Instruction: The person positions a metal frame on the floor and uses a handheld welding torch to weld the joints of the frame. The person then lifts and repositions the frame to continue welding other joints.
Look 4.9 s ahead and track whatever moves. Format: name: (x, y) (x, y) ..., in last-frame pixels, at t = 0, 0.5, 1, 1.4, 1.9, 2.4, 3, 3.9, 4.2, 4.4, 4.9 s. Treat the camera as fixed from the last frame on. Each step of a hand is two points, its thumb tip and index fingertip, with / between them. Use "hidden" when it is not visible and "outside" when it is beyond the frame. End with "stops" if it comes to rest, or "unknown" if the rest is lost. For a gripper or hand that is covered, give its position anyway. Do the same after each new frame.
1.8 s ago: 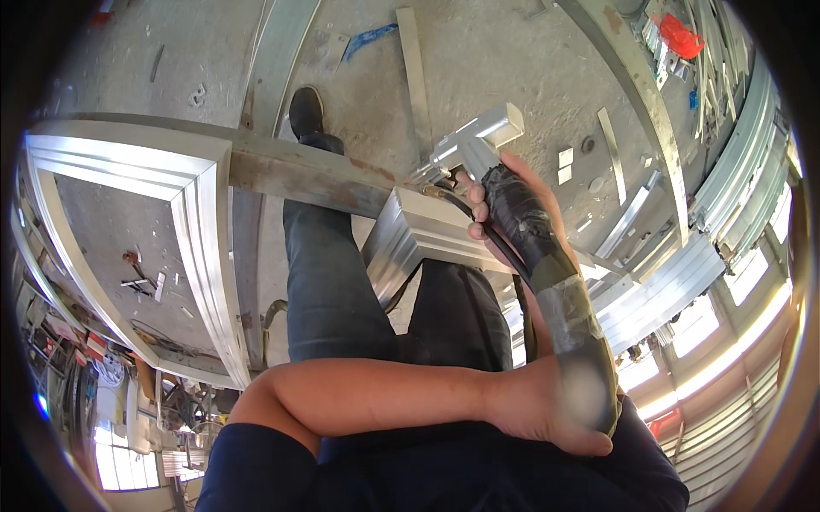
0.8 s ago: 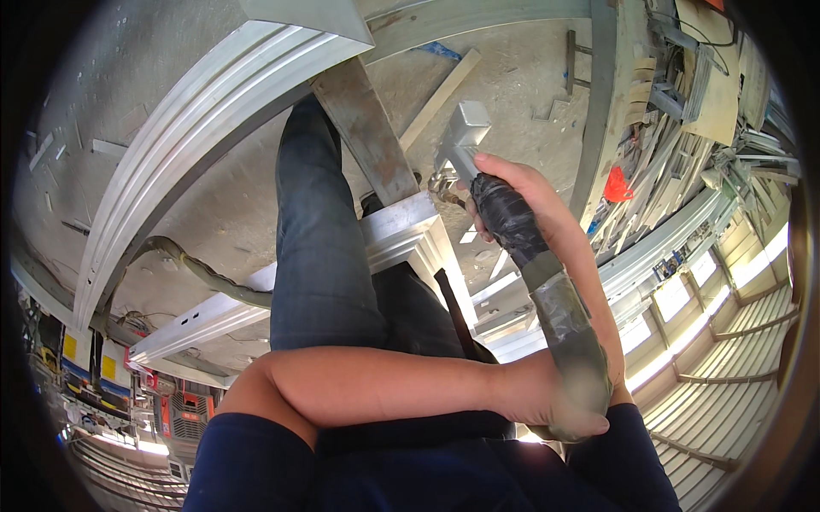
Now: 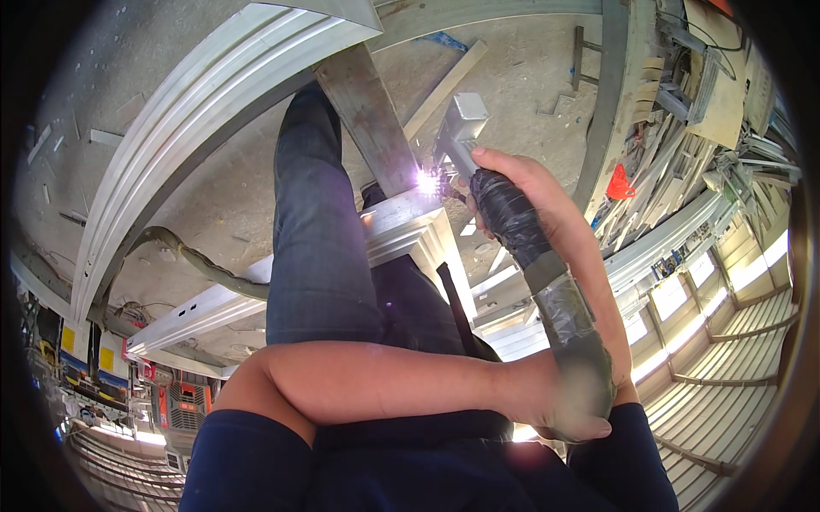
handheld welding torch with taped grip: (502, 207) (510, 212) (513, 220) (516, 229) (525, 242) (526, 253) (511, 209) (502, 204) (502, 203) (503, 207) (509, 220)
left hand: (590, 431)/(571, 422) (595, 433)/(578, 424) (605, 444)/(592, 428) (606, 453)/(599, 435) (606, 463)/(601, 440) (597, 472)/(597, 447) (603, 442)/(593, 424) (607, 431)/(595, 413) (607, 430)/(597, 412) (605, 437)/(595, 419) (608, 447)/(601, 427)
right hand: (477, 150)/(470, 188) (485, 152)/(474, 188) (488, 162)/(478, 198) (492, 166)/(481, 205) (499, 178)/(490, 217) (501, 190)/(494, 234) (485, 150)/(478, 187) (479, 145)/(471, 181) (477, 143)/(469, 181) (477, 147)/(470, 185) (484, 157)/(479, 196)

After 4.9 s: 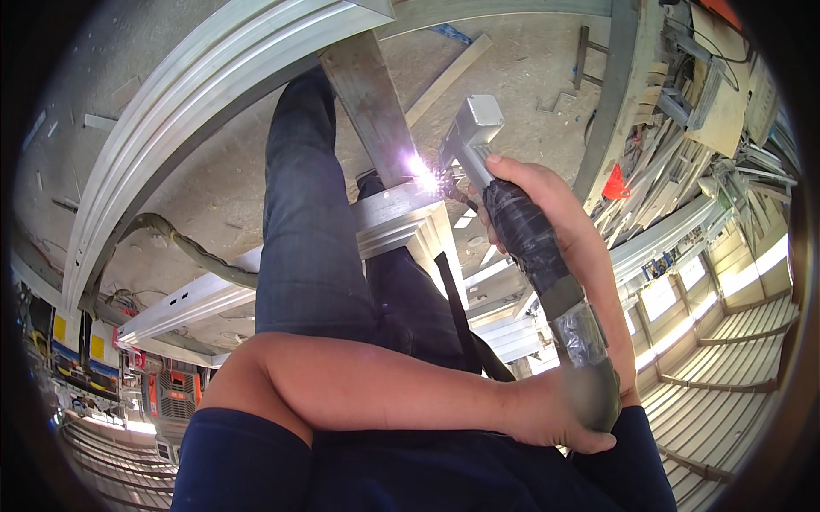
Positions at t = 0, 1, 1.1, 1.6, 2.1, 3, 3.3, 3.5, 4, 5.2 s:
handheld welding torch with taped grip: (516, 218) (527, 246) (530, 247) (539, 255) (535, 211) (527, 203) (529, 206) (543, 217) (552, 247) (541, 256)
left hand: (604, 445)/(597, 426) (596, 466)/(589, 442) (595, 469)/(589, 445) (592, 469)/(589, 444) (599, 431)/(594, 413) (600, 421)/(594, 405) (606, 424)/(600, 407) (599, 433)/(596, 413) (577, 418)/(574, 399) (570, 400)/(555, 389)
right hand: (494, 153)/(485, 192) (509, 178)/(497, 221) (511, 180)/(498, 224) (528, 190)/(510, 226) (522, 151)/(495, 185) (509, 147)/(488, 176) (512, 152)/(492, 180) (536, 159)/(501, 183) (550, 216)/(511, 206) (528, 221)/(499, 212)

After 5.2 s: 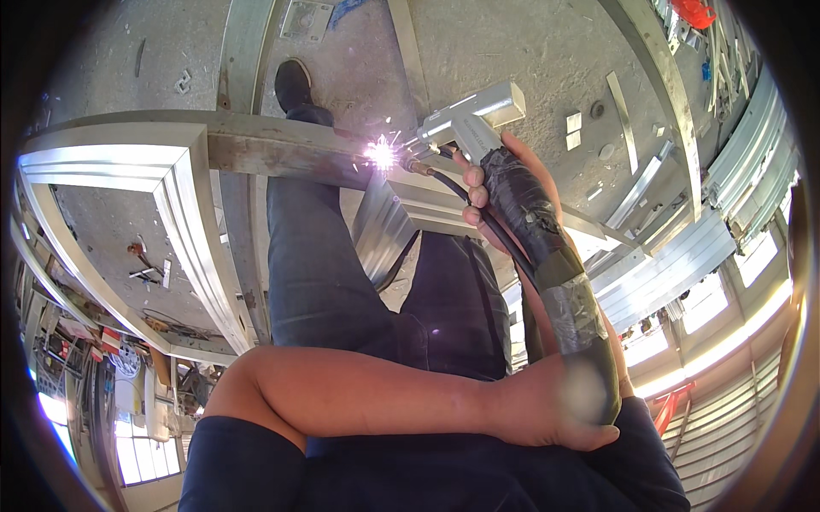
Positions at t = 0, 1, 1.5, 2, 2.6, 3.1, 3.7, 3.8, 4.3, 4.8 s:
handheld welding torch with taped grip: (512, 191) (522, 214) (520, 228) (426, 191) (391, 191) (395, 191) (393, 189) (395, 189) (405, 198) (420, 209)
left hand: (610, 440)/(591, 416) (608, 469)/(594, 443) (597, 490)/(585, 462) (561, 500)/(550, 462) outside/(529, 475) outside/(535, 474) outside/(540, 473) outside/(542, 472) outside/(554, 480) outside/(557, 486)
right hand: (510, 135)/(452, 154) (521, 150)/(461, 175) (519, 157)/(465, 191) (423, 108)/(402, 157) (381, 113)/(384, 155) (384, 111)/(384, 154) (382, 113)/(384, 156) (382, 114)/(386, 155) (384, 117)/(388, 162) (390, 131)/(391, 179)

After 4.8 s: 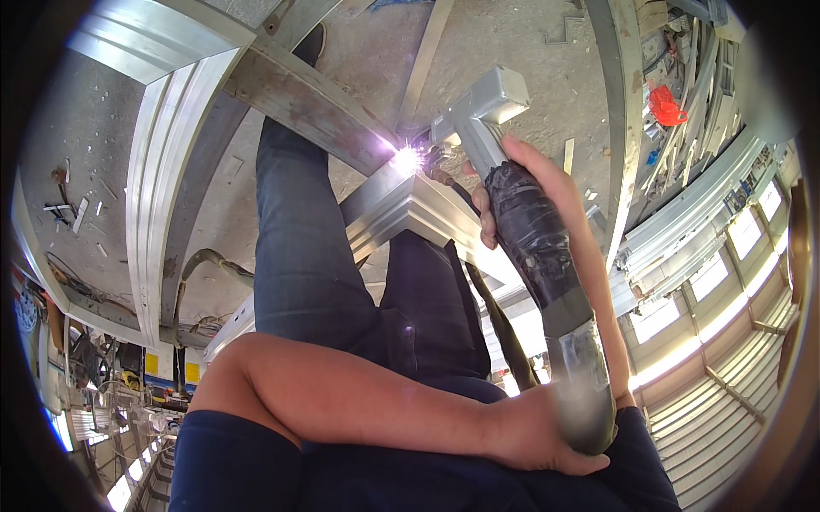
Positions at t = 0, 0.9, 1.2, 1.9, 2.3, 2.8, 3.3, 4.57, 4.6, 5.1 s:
handheld welding torch with taped grip: (521, 207) (537, 230) (515, 190) (505, 179) (515, 193) (528, 214) (539, 233) (519, 233) stops
left hand: (598, 461)/(586, 432) (594, 475)/(586, 449) (599, 454)/(590, 423) (603, 441)/(590, 412) (607, 449)/(596, 422) (602, 459)/(592, 431) (597, 468)/(586, 444) (587, 479)/(584, 450) (584, 483)/(587, 451) (580, 489)/(580, 460)
right hand: (509, 139)/(479, 175) (529, 148)/(479, 173) (504, 121)/(472, 155) (489, 115)/(468, 148) (503, 124)/(476, 158) (517, 142)/(484, 175) (532, 159)/(490, 188) (503, 163)/(469, 187) (504, 162)/(469, 188) (512, 153)/(471, 185)

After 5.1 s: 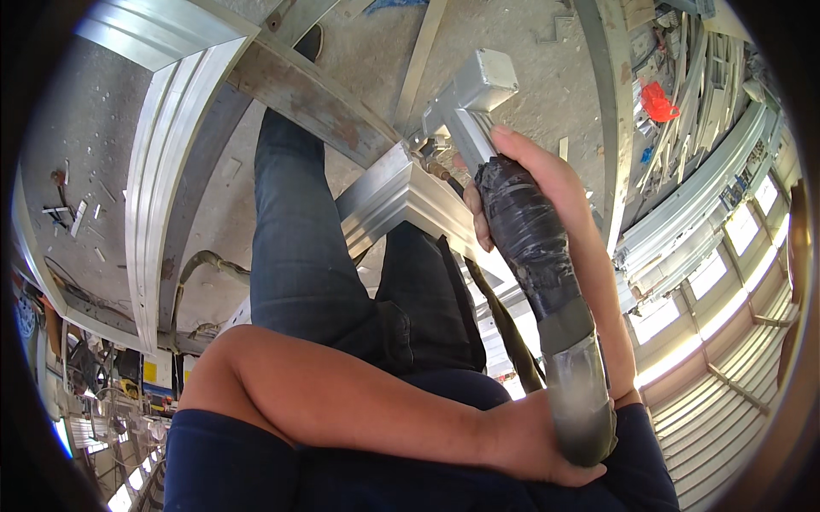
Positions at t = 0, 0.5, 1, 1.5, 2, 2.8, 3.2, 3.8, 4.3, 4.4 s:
handheld welding torch with taped grip: (516, 206) (515, 204) (521, 204) (539, 209) (532, 205) (546, 211) (545, 208) (546, 216) (569, 220) (569, 225)
left hand: (597, 470)/(594, 440) (603, 459)/(592, 432) (606, 457)/(594, 430) (601, 464)/(593, 435) (606, 448)/(595, 420) (607, 455)/(605, 424) (609, 432)/(599, 405) (604, 425)/(588, 404) (600, 430)/(592, 401) (590, 439)/(581, 410)
right hand: (504, 126)/(467, 161) (498, 128)/(471, 164) (505, 127)/(472, 159) (531, 132)/(482, 162) (525, 132)/(477, 166) (541, 142)/(484, 171) (543, 148)/(491, 170) (542, 162)/(508, 179) (572, 169)/(514, 168) (577, 175)/(518, 171)

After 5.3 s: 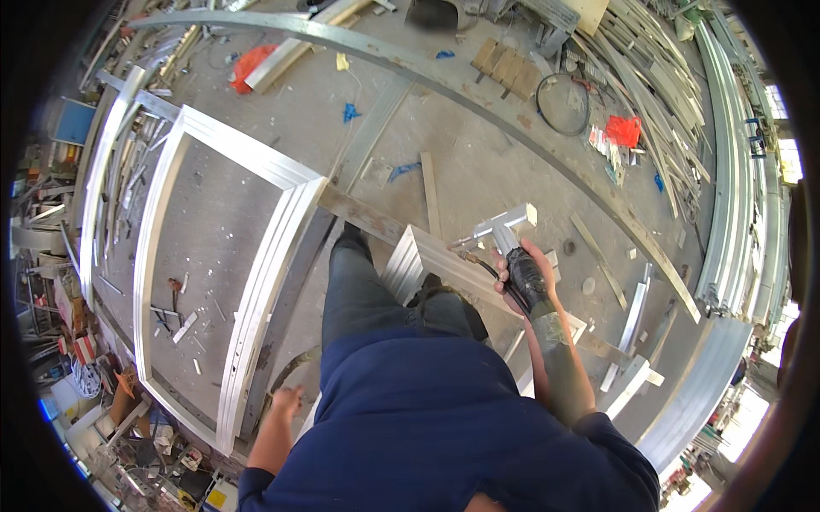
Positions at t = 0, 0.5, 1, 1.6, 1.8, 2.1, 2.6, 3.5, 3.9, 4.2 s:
handheld welding torch with taped grip: (523, 271) (519, 314) (440, 382) (443, 412) (448, 421) (445, 426) (444, 421) (440, 404) (419, 411) (412, 394)
left hand: (305, 384)/(301, 390) (288, 338)/(287, 343) (229, 319)/(230, 318) (247, 335)/(244, 332) (230, 327)/(225, 324) (256, 357)/(251, 351) (246, 365)/(242, 362) (264, 396)/(261, 400) (242, 351)/(244, 354) (215, 326)/(218, 327)
right hand: (526, 238)/(494, 251) (529, 284)/(496, 291) (462, 363)/(440, 365) (462, 402)/(447, 400) (468, 412)/(453, 409) (463, 416)/(447, 415) (461, 408)/(442, 409) (450, 387)/(430, 387) (429, 387)/(411, 393) (423, 370)/(405, 376)

